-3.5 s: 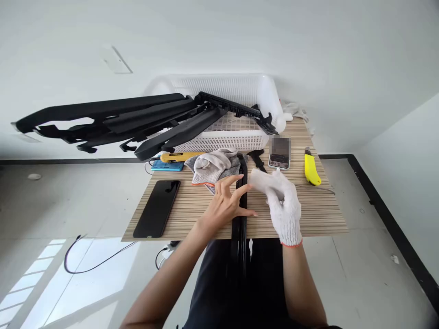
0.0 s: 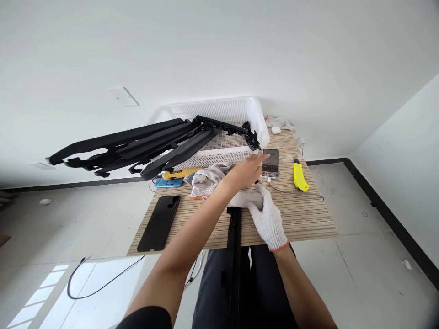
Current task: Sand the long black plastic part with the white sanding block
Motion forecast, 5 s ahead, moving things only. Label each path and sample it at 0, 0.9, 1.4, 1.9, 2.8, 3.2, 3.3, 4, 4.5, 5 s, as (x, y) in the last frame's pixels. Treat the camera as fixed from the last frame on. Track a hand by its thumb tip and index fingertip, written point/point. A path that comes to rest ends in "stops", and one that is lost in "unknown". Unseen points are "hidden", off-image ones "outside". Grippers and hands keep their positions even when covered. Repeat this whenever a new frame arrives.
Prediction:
white sanding block: (246, 198) (246, 205) (246, 209) (256, 223) (269, 225) (268, 227) (268, 227) (267, 227) (286, 226) (283, 210)
long black plastic part: (234, 245) (229, 243) (220, 240) (229, 240) (233, 240) (234, 238) (233, 237) (233, 238) (242, 232) (233, 199)
left hand: (258, 167)/(269, 157) (237, 227)/(226, 217) (231, 222)/(227, 211) (234, 245)/(233, 231) (272, 174)/(274, 163) (269, 174)/(271, 160) (269, 174)/(272, 161) (256, 179)/(264, 175) (226, 249)/(228, 240) (213, 203)/(215, 196)

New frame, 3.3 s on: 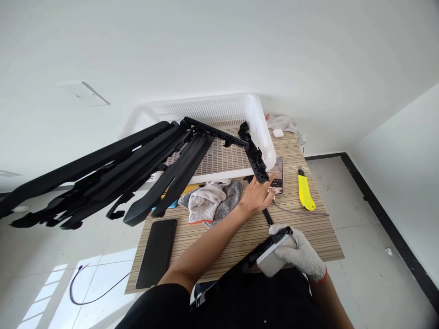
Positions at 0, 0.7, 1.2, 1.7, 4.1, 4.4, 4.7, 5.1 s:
white sanding block: (276, 256) (275, 256) (294, 253) (289, 231) (275, 225) (276, 225) (277, 224) (281, 226)
long black plastic part: (240, 269) (239, 270) (249, 260) (236, 222) (229, 212) (227, 214) (234, 213) (241, 213)
left hand: (273, 189)/(276, 173) (261, 201)/(269, 194) (233, 283)/(234, 269) (215, 229)/(216, 219) (251, 209)/(252, 199) (250, 210)/(251, 200) (256, 215)/(257, 205) (273, 185)/(279, 177)
right hand: (276, 251)/(269, 232) (274, 251)/(269, 231) (295, 241)/(297, 225) (292, 220)/(294, 209) (277, 221)/(282, 216) unknown

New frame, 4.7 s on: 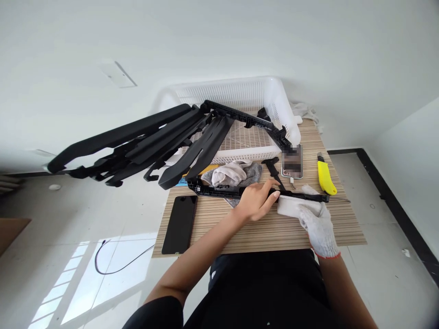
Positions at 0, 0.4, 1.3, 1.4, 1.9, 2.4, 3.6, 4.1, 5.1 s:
white sanding block: (296, 207) (299, 210) (297, 207) (295, 206) (298, 198) hidden (290, 184) (289, 195) (291, 195)
long black plastic part: (254, 193) (259, 195) (256, 192) (253, 193) (245, 194) stops
left hand: (278, 192)/(277, 186) (295, 166)/(299, 161) (277, 188)/(275, 187) (274, 189)/(272, 191) (269, 188)/(267, 190) (271, 189)/(269, 191) (271, 188)/(270, 182) stops
right hand: (296, 204)/(302, 193) (298, 207)/(305, 198) (297, 204)/(301, 194) (297, 203)/(301, 193) (307, 200)/(314, 193) unknown

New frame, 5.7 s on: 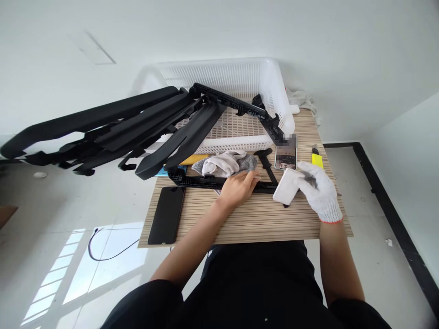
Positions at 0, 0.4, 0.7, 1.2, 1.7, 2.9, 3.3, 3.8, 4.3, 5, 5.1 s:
white sanding block: (289, 186) (289, 173) (296, 185) (282, 189) (287, 183) (299, 180) (302, 180) (276, 188) (267, 186) stops
right hand: (296, 179)/(298, 165) (294, 183)/(299, 165) (305, 186)/(305, 182) (291, 180)/(287, 164) (292, 175)/(294, 162) (311, 172)/(313, 164) (295, 181)/(312, 164) (263, 197)/(258, 186) (253, 197)/(272, 166) (259, 192)/(267, 168) (258, 196)/(261, 172)

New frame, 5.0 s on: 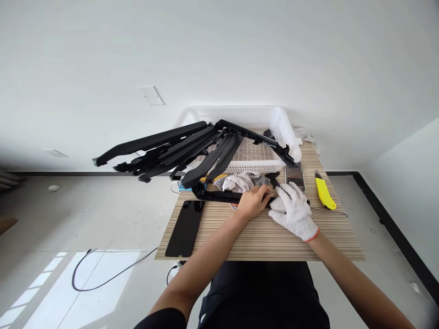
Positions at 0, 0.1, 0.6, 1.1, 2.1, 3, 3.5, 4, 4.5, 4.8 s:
white sanding block: (279, 204) (276, 205) (285, 196) (280, 199) (296, 180) (286, 197) (291, 198) (316, 178) (312, 182) (305, 188)
right hand: (271, 209)/(277, 187) (269, 213)/(272, 190) (274, 203)/(288, 179) (271, 209)/(279, 182) (298, 179)/(299, 163) (293, 186)/(288, 172) (295, 186)/(290, 179) (320, 172)/(317, 163) (312, 176)/(311, 167) (305, 180)/(303, 172)

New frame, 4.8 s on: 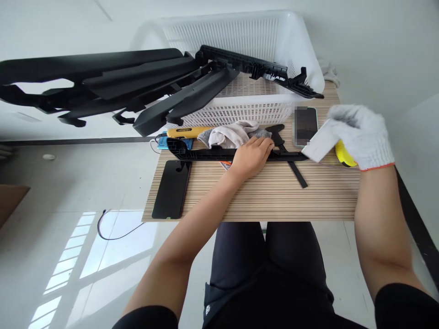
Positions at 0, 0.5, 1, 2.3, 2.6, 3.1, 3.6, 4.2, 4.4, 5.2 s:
white sanding block: (322, 141) (322, 139) (316, 151) (325, 145) (342, 137) (325, 213) (323, 216) (323, 212) (321, 210) (329, 192)
left hand: (272, 146)/(269, 147) (272, 145)/(269, 147) (271, 145)/(268, 146) (274, 146)/(272, 148) (275, 145)/(273, 146) (274, 144)/(274, 144) (272, 145)/(272, 143) (272, 142)/(272, 143) (269, 141)/(274, 137) (262, 152)/(258, 142)
right hand: (324, 130)/(322, 119) (318, 131)/(318, 120) (309, 144)/(311, 124) (335, 118)/(334, 123) (367, 110)/(360, 112) (358, 202)/(343, 195) (350, 206)/(336, 196) (355, 205)/(337, 194) (357, 203)/(338, 191) (377, 178)/(333, 158)

